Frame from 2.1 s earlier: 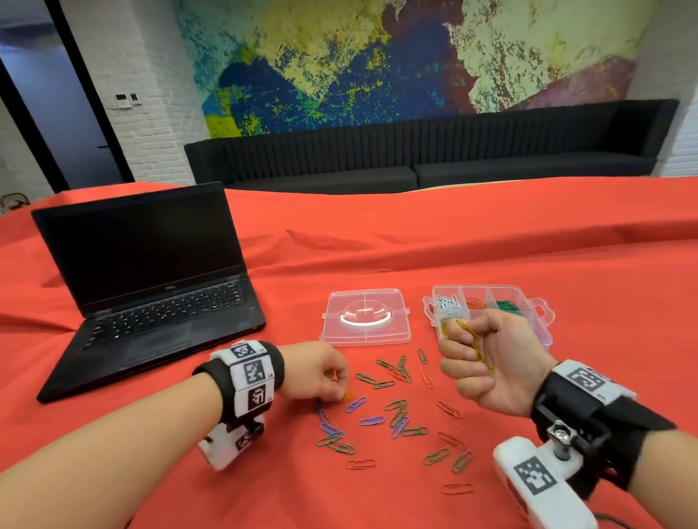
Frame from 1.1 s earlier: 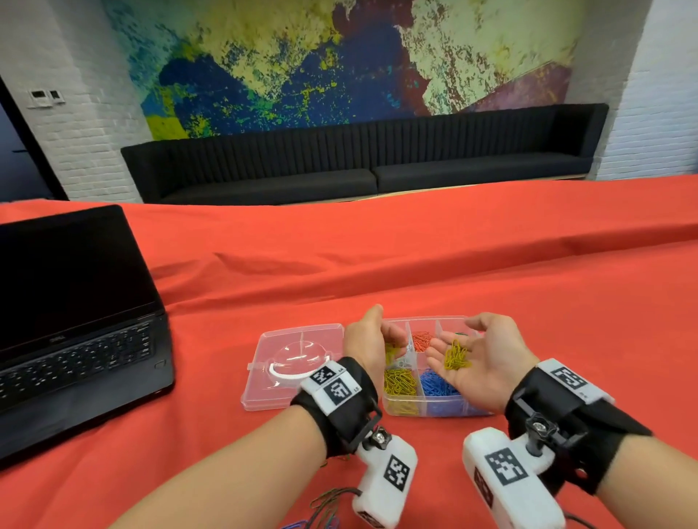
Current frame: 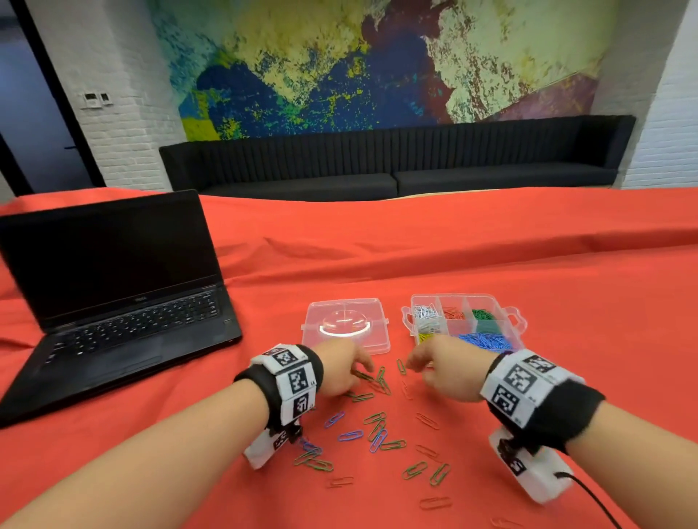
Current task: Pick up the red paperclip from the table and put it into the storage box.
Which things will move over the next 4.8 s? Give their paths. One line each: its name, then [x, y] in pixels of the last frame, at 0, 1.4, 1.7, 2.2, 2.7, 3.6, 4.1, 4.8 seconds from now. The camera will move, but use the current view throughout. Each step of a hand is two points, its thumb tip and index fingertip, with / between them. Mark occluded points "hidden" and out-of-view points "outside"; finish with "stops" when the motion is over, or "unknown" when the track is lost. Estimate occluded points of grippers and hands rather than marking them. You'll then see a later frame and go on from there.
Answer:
left hand: [355, 377]/[369, 369] [378, 380]/[378, 387] [374, 388]/[384, 375] [343, 478]/[333, 474] [325, 407]/[325, 423] [276, 366]/[276, 377] [309, 428]/[314, 422] [267, 377]/[263, 390]
right hand: [424, 369]/[405, 367] [486, 451]/[488, 466] [506, 528]/outside [441, 429]/[442, 440] [460, 430]/[463, 435] [401, 399]/[389, 409] [363, 411]/[360, 411] [338, 442]/[319, 440]

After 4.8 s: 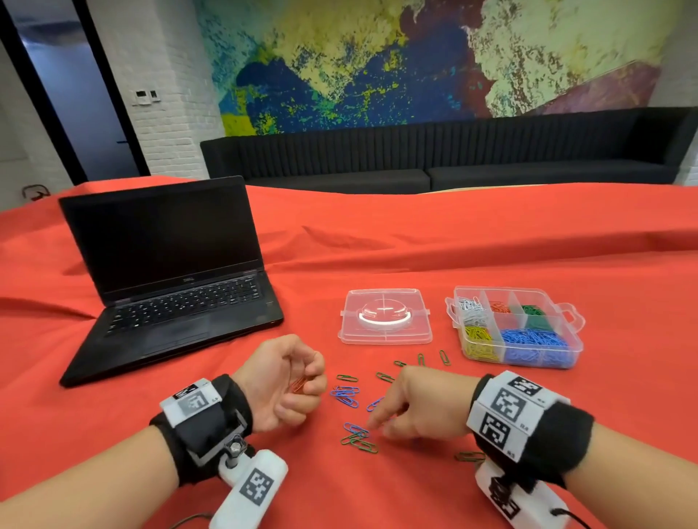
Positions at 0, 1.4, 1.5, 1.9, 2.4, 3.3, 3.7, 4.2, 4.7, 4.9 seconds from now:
bunch of red paperclips: hidden hidden hidden [577, 276] [572, 283] [572, 292] [574, 292] [574, 294] [575, 293] [560, 278]
bunch of red paperclips: [298, 384] [400, 333] [430, 307] hidden hidden hidden hidden hidden hidden hidden
left hand: [314, 356]/[311, 368] [394, 334]/[385, 336] [423, 310]/[412, 309] [495, 292]/[490, 292] [502, 274]/[505, 275] [501, 304]/[494, 307] [503, 290]/[509, 295] [511, 318]/[503, 313] [525, 305]/[519, 309] [495, 300]/[492, 304]
right hand: [383, 426]/[363, 423] [499, 333]/[496, 348] [527, 308]/[516, 315] [566, 264]/[555, 262] [561, 275]/[549, 269] [560, 281]/[551, 279] [565, 280]/[555, 278] [564, 282]/[555, 279] [566, 282]/[556, 279] [557, 262]/[548, 261]

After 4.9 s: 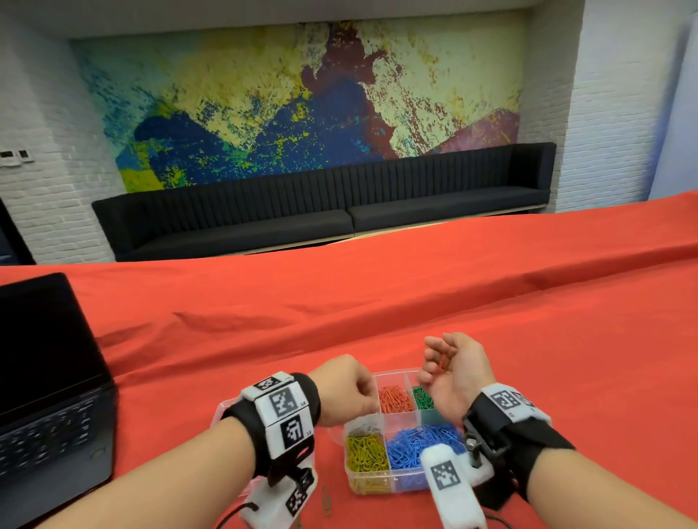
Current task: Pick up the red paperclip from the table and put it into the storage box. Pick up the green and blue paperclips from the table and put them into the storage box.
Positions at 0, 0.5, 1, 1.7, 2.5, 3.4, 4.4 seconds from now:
left hand: [377, 404]/[375, 410] [339, 426]/[340, 416] outside/[237, 526] [236, 525]/outside outside outside outside
right hand: [439, 340]/[428, 344] [395, 343]/[375, 350] [332, 519]/[318, 501] [335, 528]/outside outside outside outside

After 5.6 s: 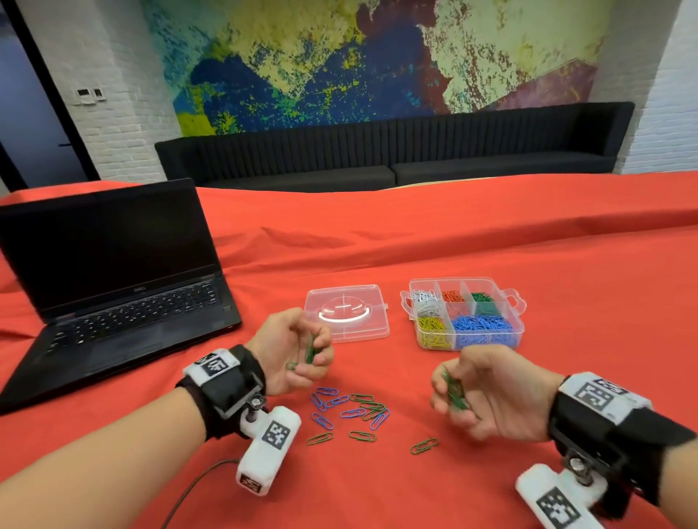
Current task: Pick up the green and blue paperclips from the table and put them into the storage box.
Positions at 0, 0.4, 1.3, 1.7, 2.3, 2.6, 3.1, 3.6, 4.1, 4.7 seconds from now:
bunch of green paperclips: [456, 393] hidden hidden [378, 410] [417, 412] [445, 395] [447, 382] hidden hidden hidden
bunch of green paperclips: [309, 351] hidden hidden hidden hidden [276, 378] hidden hidden hidden hidden
bunch of blue paperclips: [328, 399] [328, 399] [328, 399] [328, 399] [328, 399] [328, 399] [328, 399] [328, 416] [319, 403] [296, 387]
blue paperclip: [380, 420] [380, 420] [408, 436] [415, 442] [415, 442] [415, 442] [415, 442] [415, 442] [399, 418] [350, 419]
left hand: [320, 330]/[319, 341] [321, 432]/[313, 431] [326, 428]/[325, 431] [359, 434]/[353, 422] [334, 420]/[328, 431] [301, 344]/[286, 369] [321, 405]/[329, 379] [321, 408]/[326, 402] [310, 397]/[314, 394] [289, 384]/[288, 383]
right hand: [453, 382]/[447, 387] [431, 460]/[435, 460] [404, 415]/[392, 418] [374, 406]/[367, 399] [421, 417]/[424, 409] [431, 392]/[443, 387] [430, 350]/[440, 368] [427, 410]/[424, 419] [404, 428]/[406, 426] [364, 403]/[368, 403]

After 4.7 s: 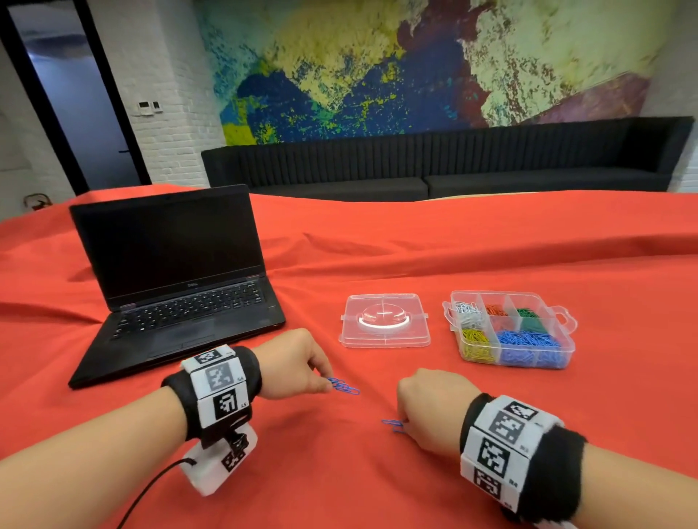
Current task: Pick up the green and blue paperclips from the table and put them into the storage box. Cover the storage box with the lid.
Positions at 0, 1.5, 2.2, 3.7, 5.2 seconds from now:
clear plastic lid with white handle: [384, 320] [384, 320] [384, 320] [330, 276] [418, 340]
clear compartment storage box: [509, 329] [509, 329] [509, 329] [423, 355] [421, 370]
bunch of green paperclips: hidden [574, 280] [551, 283] hidden hidden
left hand: [335, 382]/[334, 382] [494, 258]/[508, 267] [499, 237]/[502, 258] [298, 281]/[301, 275] [380, 337]/[372, 321]
right hand: [409, 409]/[411, 409] [574, 254]/[540, 266] [554, 253]/[533, 258] [470, 326]/[466, 319] [456, 336]/[446, 317]

